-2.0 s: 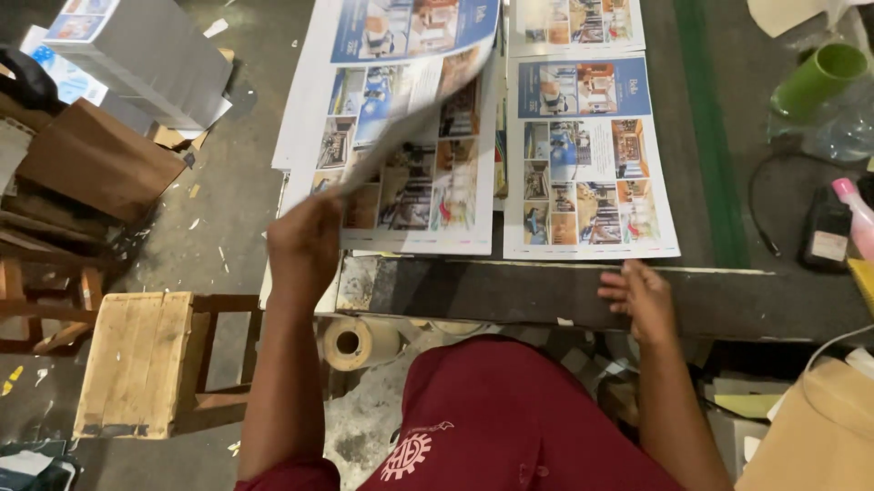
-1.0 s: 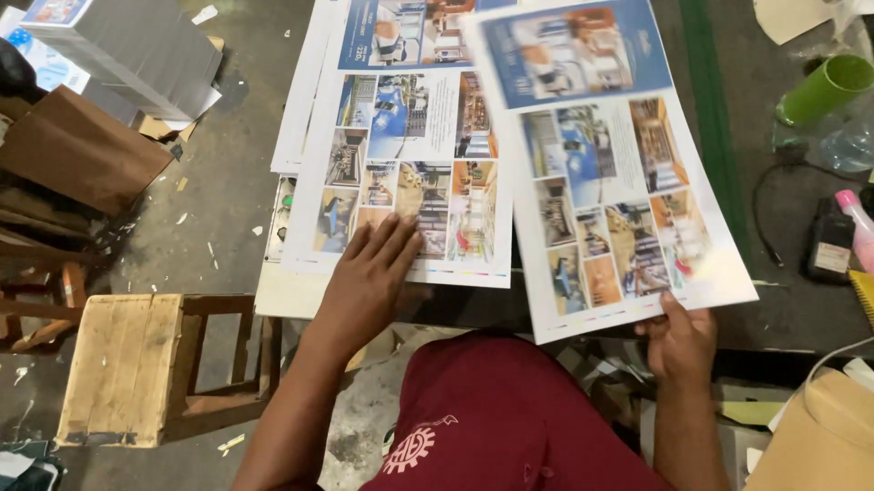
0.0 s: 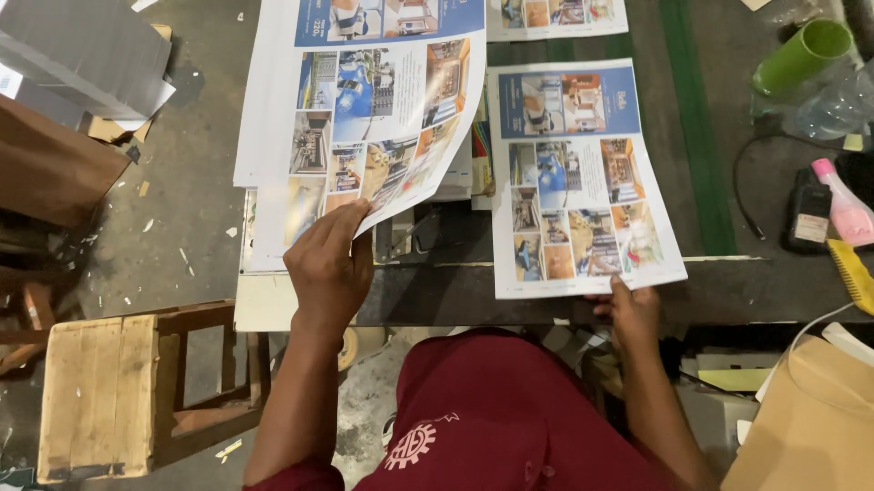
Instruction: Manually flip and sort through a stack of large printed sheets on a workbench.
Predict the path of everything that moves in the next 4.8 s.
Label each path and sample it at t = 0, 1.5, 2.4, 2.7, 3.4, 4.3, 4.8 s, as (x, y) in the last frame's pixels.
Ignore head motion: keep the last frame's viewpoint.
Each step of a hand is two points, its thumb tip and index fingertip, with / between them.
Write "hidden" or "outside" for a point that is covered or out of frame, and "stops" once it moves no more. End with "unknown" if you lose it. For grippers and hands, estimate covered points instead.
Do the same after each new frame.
printed brochure sheet: (579, 177) outside outside outside hidden hidden hidden
printed brochure sheet: (376, 95) (484, 104) (586, 175) (582, 159) (556, 4) outside outside
printed brochure sheet: (266, 95) (266, 95) (375, 67) (372, 54) outside outside (584, 89)
left hand: (363, 225)/(363, 204) (480, 256)/(470, 231) (393, 194)/(387, 192) (392, 197)/(388, 185) (388, 185)/(389, 164) (523, 210)/(519, 181) (410, 211)/(362, 162)
right hand: (613, 278)/(612, 267) (583, 228)/(573, 215) (641, 281)/(636, 272) (638, 261)/(633, 250) (601, 101)/(598, 94) (526, 194)/(511, 183) (627, 203)/(625, 196)

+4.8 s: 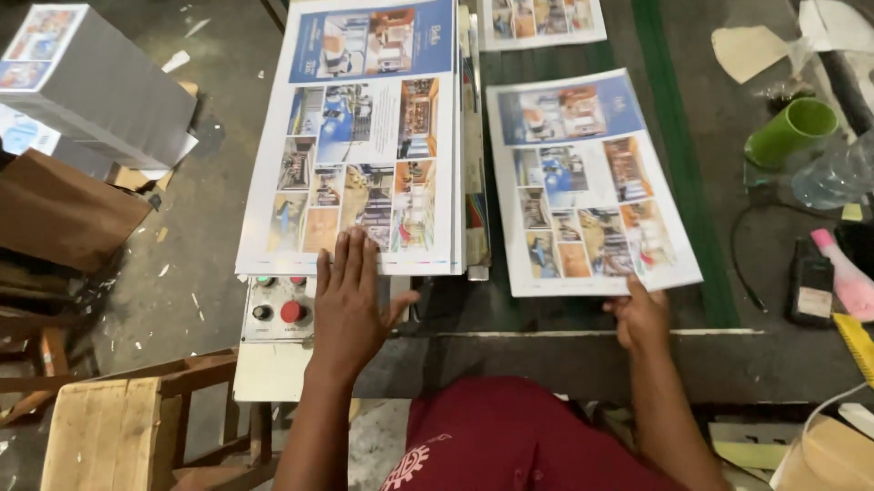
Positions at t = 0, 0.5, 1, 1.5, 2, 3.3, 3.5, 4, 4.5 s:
printed brochure sheet: (584, 180) (568, 91) (586, 60) (586, 60) (586, 60) (586, 60) (586, 60) hidden hidden
printed brochure sheet: (358, 134) (395, 106) (422, 138) (560, 172) (565, 164) (544, 9) outside outside outside
printed brochure sheet: hidden hidden (295, 166) (295, 166) (385, 154) (379, 89) (385, 100) outside (571, 76)
printed brochure sheet: hidden hidden hidden hidden hidden hidden hidden (331, 94) (382, 105)
left hand: (410, 289)/(366, 240) (393, 262)/(387, 244) (486, 273)/(480, 252) (466, 284)/(452, 253) (414, 281)/(406, 260) (384, 280)/(383, 253) (379, 282)/(380, 262) (510, 187)/(504, 154) (435, 264)/(400, 212)
right hand: (631, 275)/(629, 267) (591, 158)/(585, 155) (530, 259)/(512, 251) (639, 276)/(635, 263) (610, 251)/(608, 240) (577, 77)/(575, 74) (573, 57)/(569, 58) (536, 211)/(524, 198) (622, 180)/(616, 170)

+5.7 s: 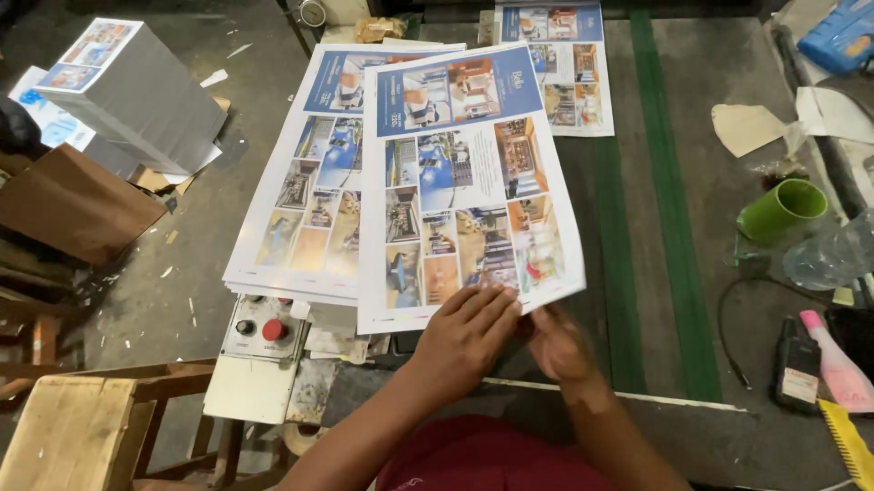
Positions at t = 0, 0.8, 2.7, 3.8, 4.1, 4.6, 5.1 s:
printed brochure sheet: (464, 184) (567, 174) outside outside hidden hidden hidden
printed brochure sheet: (311, 170) (311, 170) (345, 146) (554, 58) (556, 27) stops
printed brochure sheet: hidden hidden hidden (382, 126) (381, 122) (450, 110) (571, 136)
left hand: (502, 333)/(515, 302) (397, 316)/(371, 276) (324, 316)/(333, 301) (364, 296)/(358, 259) (329, 281)/(336, 259) (481, 234)/(492, 201) (383, 302)/(369, 246)
right hand: (540, 308)/(523, 282) (602, 257)/(601, 247) (543, 86)/(565, 60) (580, 127)/(572, 127) (573, 157)/(580, 150) (520, 248)/(515, 215) (606, 216)/(603, 207)

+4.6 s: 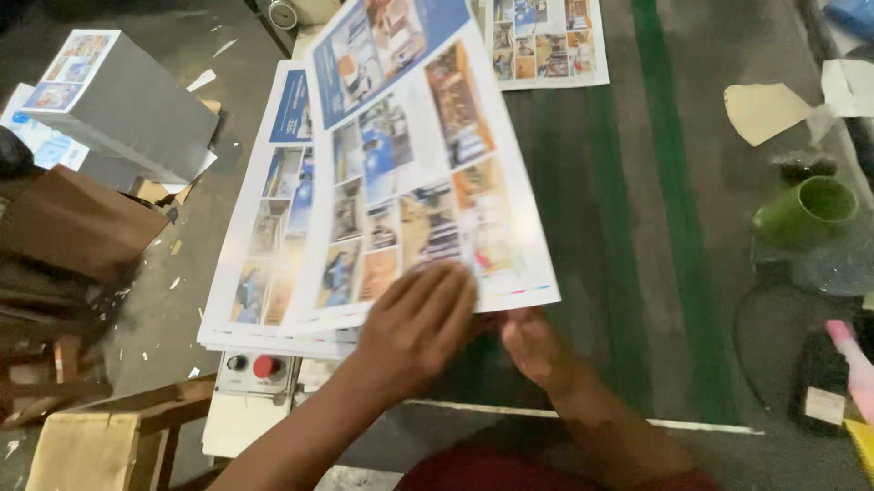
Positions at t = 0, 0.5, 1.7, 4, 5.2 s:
printed brochure sheet: (410, 164) (564, 149) (551, 56) hidden hidden
printed brochure sheet: (266, 211) (266, 211) (321, 218) (521, 51) (521, 51)
printed brochure sheet: hidden hidden (368, 315) (368, 315) (298, 263)
left hand: (453, 318)/(462, 279) (351, 388)/(330, 325) (273, 371)/(269, 352) (120, 408)/(138, 407) (289, 434)/(278, 389)
right hand: (505, 310)/(499, 269) (607, 239)/(605, 227) (539, 296)/(528, 274) (582, 242)/(607, 223) (539, 436)/(540, 414)

